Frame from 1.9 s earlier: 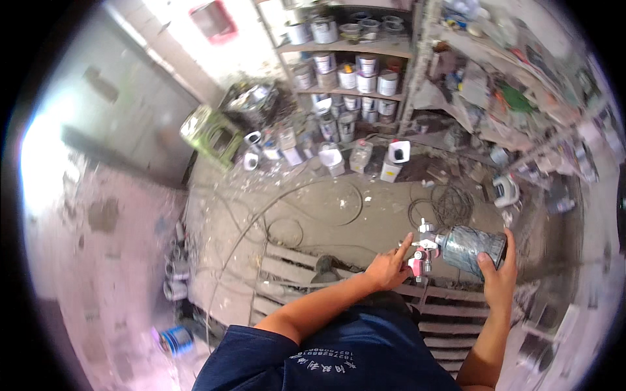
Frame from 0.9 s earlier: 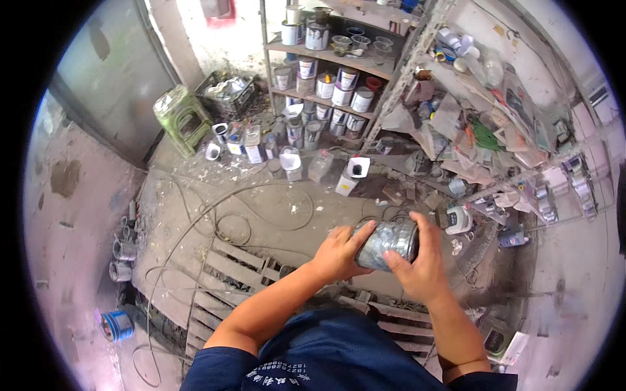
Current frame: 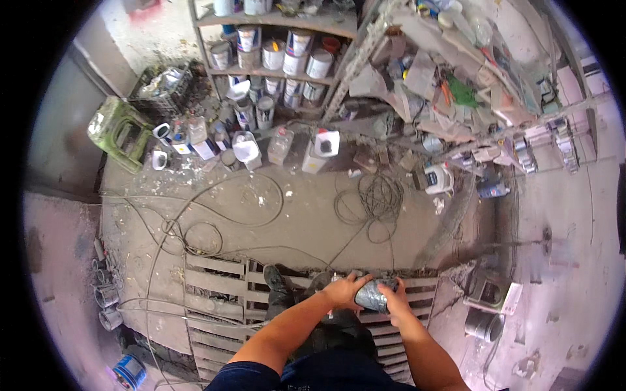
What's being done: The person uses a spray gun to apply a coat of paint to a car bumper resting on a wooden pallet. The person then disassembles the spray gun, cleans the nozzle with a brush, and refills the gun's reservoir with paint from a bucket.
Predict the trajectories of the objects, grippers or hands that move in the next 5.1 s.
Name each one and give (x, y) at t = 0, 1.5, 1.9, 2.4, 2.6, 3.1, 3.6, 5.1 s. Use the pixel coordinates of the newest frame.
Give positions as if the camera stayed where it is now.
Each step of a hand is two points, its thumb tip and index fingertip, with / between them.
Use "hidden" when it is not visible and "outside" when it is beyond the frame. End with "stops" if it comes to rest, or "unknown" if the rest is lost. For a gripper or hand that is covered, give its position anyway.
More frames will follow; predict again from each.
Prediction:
spray gun with metal paint cup: (368, 294) (330, 276) (324, 274) (330, 278) (329, 276) (315, 269) (298, 231) (289, 159)
round black paint cup lid: (389, 294) (352, 274) (347, 275) (357, 281) (356, 280) (369, 263) (309, 283) (363, 212)
left hand: (359, 309)/(370, 276) (319, 299)/(330, 266) (313, 295)/(320, 260) (317, 302)/(329, 264) (317, 299)/(328, 262) (298, 282)/(317, 242) (280, 247)/(300, 192) (274, 191)/(270, 191)
right hand: (380, 285)/(392, 280) (352, 295)/(346, 280) (330, 290)/(347, 255) (339, 300)/(347, 267) (341, 299)/(345, 270) (358, 287)/(368, 252) (317, 286)/(287, 265) (375, 207)/(357, 201)

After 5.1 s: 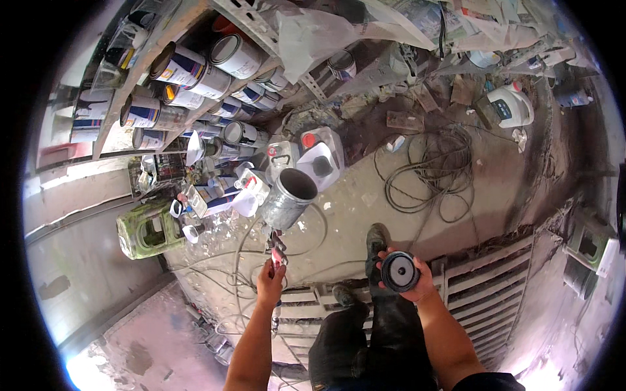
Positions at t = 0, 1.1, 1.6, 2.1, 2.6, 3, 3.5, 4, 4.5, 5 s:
spray gun with metal paint cup: (285, 208) (281, 199) (277, 200) (277, 201) (279, 201) (279, 201) (278, 204) (290, 209) (262, 225) (216, 257)
round black paint cup lid: (400, 272) (404, 263) (402, 261) (401, 260) (402, 258) (404, 257) (398, 255) (374, 257) (322, 267) (275, 278)
left hand: (282, 268)/(280, 265) (278, 262)/(264, 250) (275, 263)/(261, 251) (276, 266)/(262, 252) (278, 265)/(264, 253) (279, 266)/(265, 254) (282, 270)/(268, 260) (294, 276)/(290, 268) (291, 273)/(293, 276) (257, 286)/(257, 293)
right hand: (418, 257)/(391, 249) (421, 250)/(395, 242) (420, 246)/(393, 240) (420, 245)/(392, 239) (420, 242)/(391, 237) (421, 240)/(392, 236) (416, 236)/(389, 233) (393, 237)/(365, 238) (339, 246)/(317, 249) (316, 232)/(306, 235)

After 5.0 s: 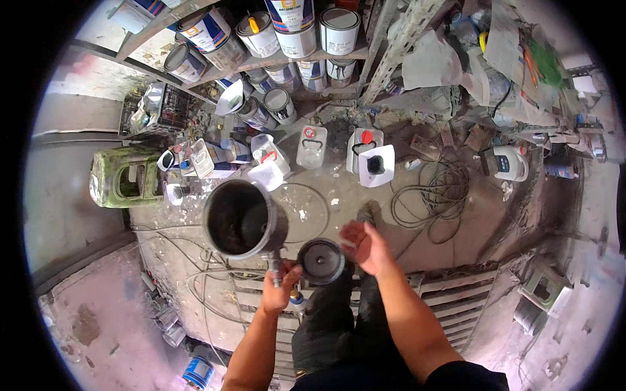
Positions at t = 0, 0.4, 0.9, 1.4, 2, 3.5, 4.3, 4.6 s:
spray gun with metal paint cup: (250, 227) (225, 245) (237, 253) (246, 255) (252, 280) (270, 385) outside outside
round black paint cup lid: (321, 261) (297, 263) (306, 264) (309, 263) (305, 270) (289, 369) outside outside
white can with paper paint strainer: (376, 165) (376, 165) (378, 170) (378, 171) (339, 126) (241, 220) hidden hidden
left hand: (298, 268)/(295, 275) (278, 275)/(272, 276) (288, 278)/(282, 279) (292, 278)/(288, 282) (292, 288)/(293, 295) (294, 380)/(302, 382) outside outside
right hand: (369, 223)/(355, 224) (398, 181)/(396, 177) (392, 184)/(391, 181) (393, 184)/(393, 181) (358, 128)/(356, 127) (316, 246)/(311, 245) (178, 242)/(177, 243) (157, 280)/(159, 278)

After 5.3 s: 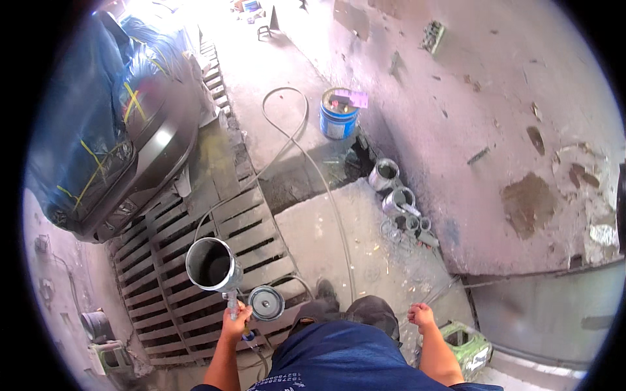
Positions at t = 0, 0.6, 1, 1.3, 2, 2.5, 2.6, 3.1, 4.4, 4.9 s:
spray gun with metal paint cup: (217, 272) (225, 231) (210, 228) (206, 211) (243, 178) (260, 158) (265, 157) (270, 157) hidden hidden
round black paint cup lid: (266, 303) (275, 238) (262, 220) (256, 208) (288, 182) (307, 165) (311, 165) (315, 164) hidden hidden
purple sandpaper sheet with black block: (350, 99) (350, 99) (350, 99) (350, 99) (350, 99) (350, 99) (349, 99) (354, 100) outside outside
left hand: (251, 308)/(244, 312) (261, 247)/(258, 255) (250, 232)/(251, 240) (244, 219)/(245, 229) (277, 185)/(274, 190) (299, 163)/(294, 169) (302, 163)/(297, 168) (307, 162)/(301, 166) (293, 127)/(290, 130) (287, 139)/(284, 143)
right hand: (412, 309)/(411, 306) (408, 226)/(407, 225) (384, 168)/(383, 167) (398, 189)/(397, 189) (384, 145)/(382, 145) (349, 109)/(350, 100) (346, 109)/(344, 98) (356, 104)/(359, 97) outside outside

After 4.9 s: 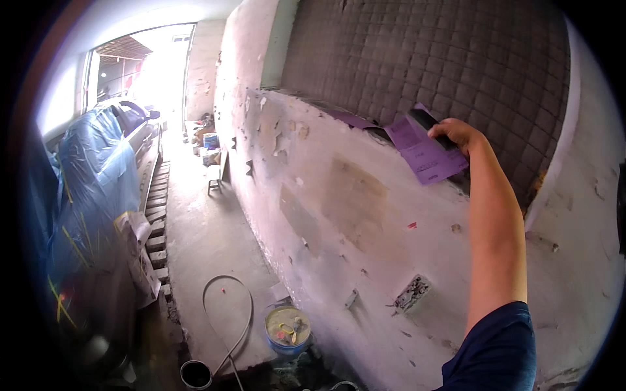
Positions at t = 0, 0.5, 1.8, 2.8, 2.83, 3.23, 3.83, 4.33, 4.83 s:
small red screw cap: hidden hidden (277, 332) (277, 334) (276, 335) (277, 334) (292, 332) (300, 336) (309, 339)
small paintbrush with pale handle: (282, 324) (282, 324) (282, 324) (282, 324) (282, 324) (282, 324) (282, 324) (289, 326) (299, 327)
right hand: (424, 133)/(426, 133) (413, 128)/(426, 122) (277, 334)/(284, 332) (280, 335)/(282, 334) (280, 336)/(282, 333) (280, 333)/(284, 330) (295, 335)/(293, 330) (294, 334)/(301, 333) (307, 334)/(308, 335)

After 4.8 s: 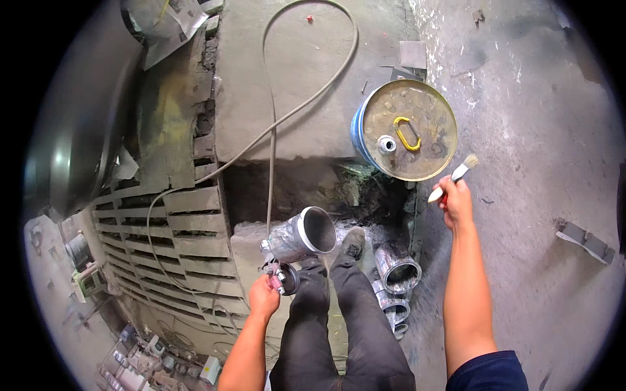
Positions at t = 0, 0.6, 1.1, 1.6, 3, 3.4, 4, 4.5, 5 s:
spray gun with metal paint cup: (291, 240) (244, 213) (270, 220) (280, 228) (293, 232) (292, 235) (293, 238) (296, 235) (292, 230)
round black paint cup lid: (288, 280) (252, 268) (267, 266) hidden (274, 268) (274, 274) (277, 280) (279, 274) (279, 266)
blue metal drum with yellow handle: (404, 130) (404, 130) (404, 130) (404, 130) (358, 168) (334, 182) (336, 189) (335, 185) (392, 141)
small paintbrush with pale handle: (455, 176) (466, 200) (454, 225) (444, 183) (324, 170) (289, 202) (283, 228) (295, 212) (402, 128)
left hand: (274, 281)/(271, 284) (238, 263)/(236, 264) (254, 267)/(254, 262) (260, 271)/(257, 271) (263, 264)/(263, 262) (265, 268)/(264, 267) (269, 271)/(270, 271) (272, 269)/(272, 268) (269, 264)/(269, 263)
right hand: (442, 178)/(442, 180) (434, 203)/(435, 200) (429, 230)/(426, 233) (425, 181)/(424, 185) (348, 185)/(356, 189) (313, 217)/(319, 220) (303, 239)/(306, 236) (317, 227)/(320, 225) (410, 150)/(412, 151)

